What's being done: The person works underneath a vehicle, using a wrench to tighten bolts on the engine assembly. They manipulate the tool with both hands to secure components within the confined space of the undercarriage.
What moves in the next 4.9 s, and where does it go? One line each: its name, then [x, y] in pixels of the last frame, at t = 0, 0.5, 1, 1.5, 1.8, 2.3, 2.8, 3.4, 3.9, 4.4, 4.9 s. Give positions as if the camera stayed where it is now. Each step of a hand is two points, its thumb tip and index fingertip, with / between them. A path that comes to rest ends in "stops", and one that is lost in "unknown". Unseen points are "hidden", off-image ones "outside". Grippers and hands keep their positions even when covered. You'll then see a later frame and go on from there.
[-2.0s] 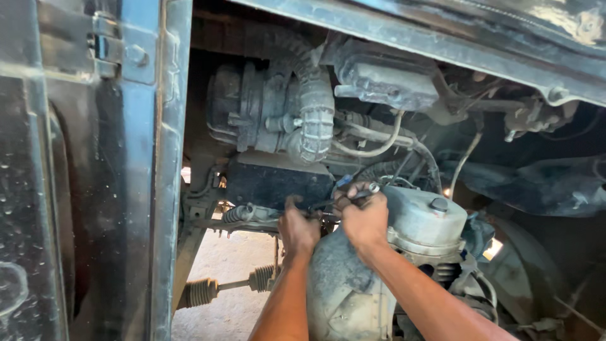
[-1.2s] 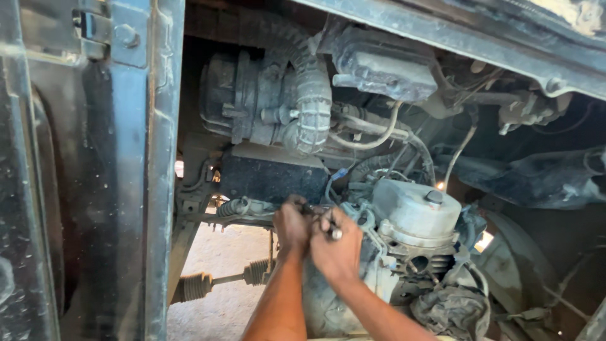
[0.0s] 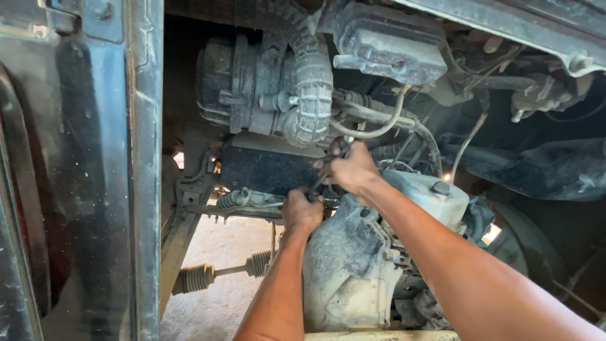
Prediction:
metal socket wrench: [327, 172] [333, 180] [337, 216] [320, 233] [332, 180] [336, 190] [318, 233] [330, 175] [328, 226] [325, 210] [328, 172]
left hand: [320, 198]/[313, 196] [316, 202]/[314, 193] [314, 200]/[312, 195] [309, 195]/[309, 192] [308, 195]/[308, 193] [308, 198]/[308, 196] [307, 198]/[305, 196] [311, 197]/[309, 198] [312, 202]/[306, 200] [311, 199]/[307, 199] [311, 194]/[306, 196]
right hand: [317, 166]/[333, 158] [329, 173]/[346, 173] [333, 232]/[342, 230] [316, 279]/[319, 272] [319, 162]/[330, 162] [328, 164]/[347, 184] [317, 284]/[326, 272] [326, 131]/[335, 162] [326, 265]/[330, 256] [338, 229]/[325, 232] [345, 137]/[343, 139]

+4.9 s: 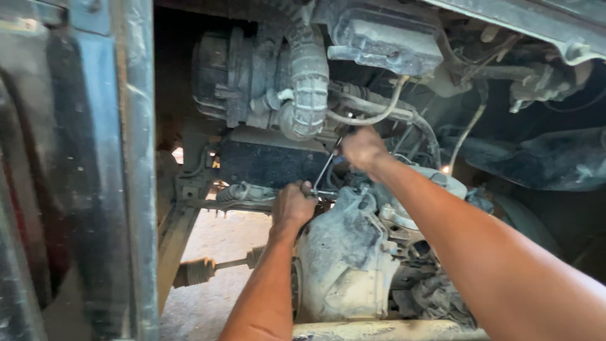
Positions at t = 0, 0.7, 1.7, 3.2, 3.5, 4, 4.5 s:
metal socket wrench: [328, 164] [336, 213] [326, 161] [322, 224] [330, 165] [335, 165] [324, 228]
right hand: [344, 128]/[343, 131] [346, 242]/[343, 239] [327, 131]/[336, 147] [331, 272]/[327, 265] [339, 145]/[339, 158] [350, 136]/[349, 137] [327, 279]/[324, 262]

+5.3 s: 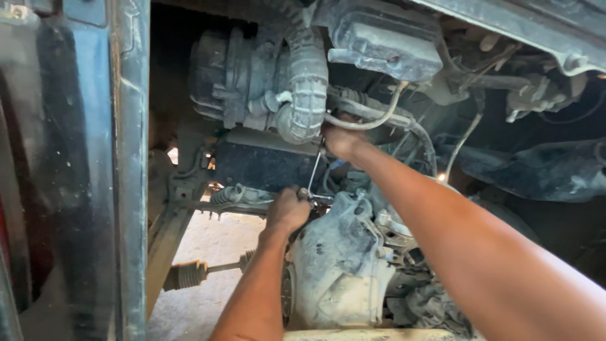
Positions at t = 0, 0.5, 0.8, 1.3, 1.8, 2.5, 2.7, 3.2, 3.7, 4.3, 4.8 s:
metal socket wrench: [316, 164] [330, 173] [319, 239] [325, 195] [318, 164] [314, 240] [315, 229] [317, 162] [328, 218] [326, 160] [333, 174]
right hand: [324, 124]/[324, 125] [341, 147]/[347, 154] [328, 289]/[319, 274] [331, 200]/[327, 199] [319, 129]/[323, 114] [314, 290]/[314, 275] [313, 269]/[313, 256] [325, 129]/[330, 120] [334, 243]/[337, 236] [332, 151]/[340, 152] [341, 151]/[343, 147]

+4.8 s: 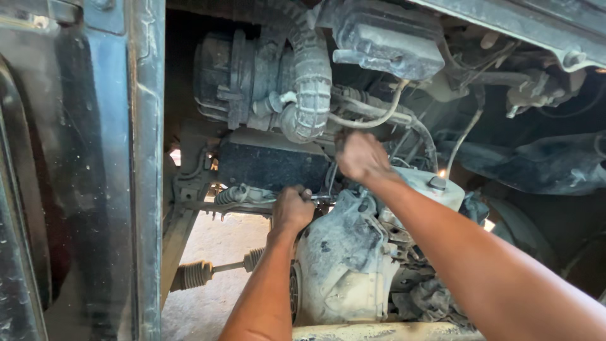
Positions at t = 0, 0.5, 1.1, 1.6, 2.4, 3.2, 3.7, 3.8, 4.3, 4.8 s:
metal socket wrench: [334, 171] [318, 230] [327, 165] [328, 162] [325, 227] [325, 158] [334, 167] [337, 179] [317, 231] [324, 163]
right hand: [342, 149]/[344, 144] [326, 273]/[320, 259] [331, 147]/[329, 146] [338, 140]/[343, 135] [331, 272]/[331, 265] [336, 127]/[331, 122] [337, 151]/[336, 148] [341, 163]/[350, 166] [326, 274]/[318, 265] [327, 143]/[330, 135]

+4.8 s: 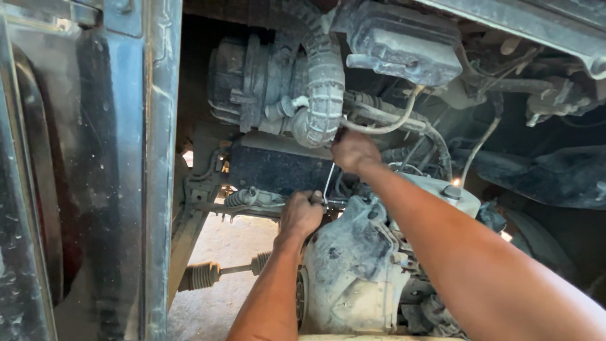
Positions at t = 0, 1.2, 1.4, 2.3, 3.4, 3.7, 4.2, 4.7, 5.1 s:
metal socket wrench: [332, 169] [327, 219] [332, 171] [335, 209] [335, 184] [328, 167] [336, 214] [327, 211] [328, 170]
right hand: [336, 148]/[340, 139] [334, 241]/[331, 238] [337, 151]/[332, 165] [342, 227]/[331, 221] [340, 170]/[339, 177] [334, 149]/[338, 142] [344, 232]/[341, 227] [334, 221]/[322, 216] [333, 149]/[336, 147]

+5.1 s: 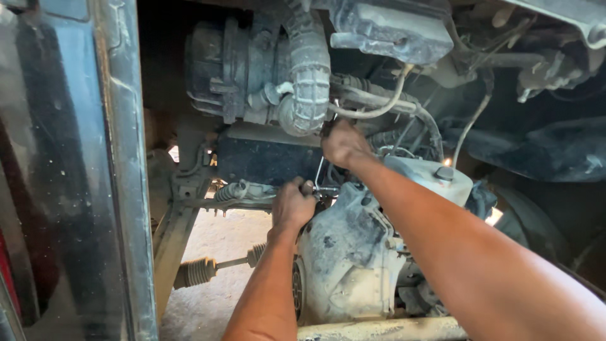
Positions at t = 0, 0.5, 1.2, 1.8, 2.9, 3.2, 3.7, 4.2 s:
metal socket wrench: [322, 158] [332, 210] [327, 162] [332, 157] [330, 159] [325, 159] [337, 211] [317, 227]
right hand: [326, 137]/[330, 134] [340, 232]/[337, 226] [331, 138]/[338, 161] [336, 143]/[348, 137] [337, 134]/[334, 152] [330, 137]/[334, 129] [353, 237]/[346, 230] [327, 264]/[322, 251]

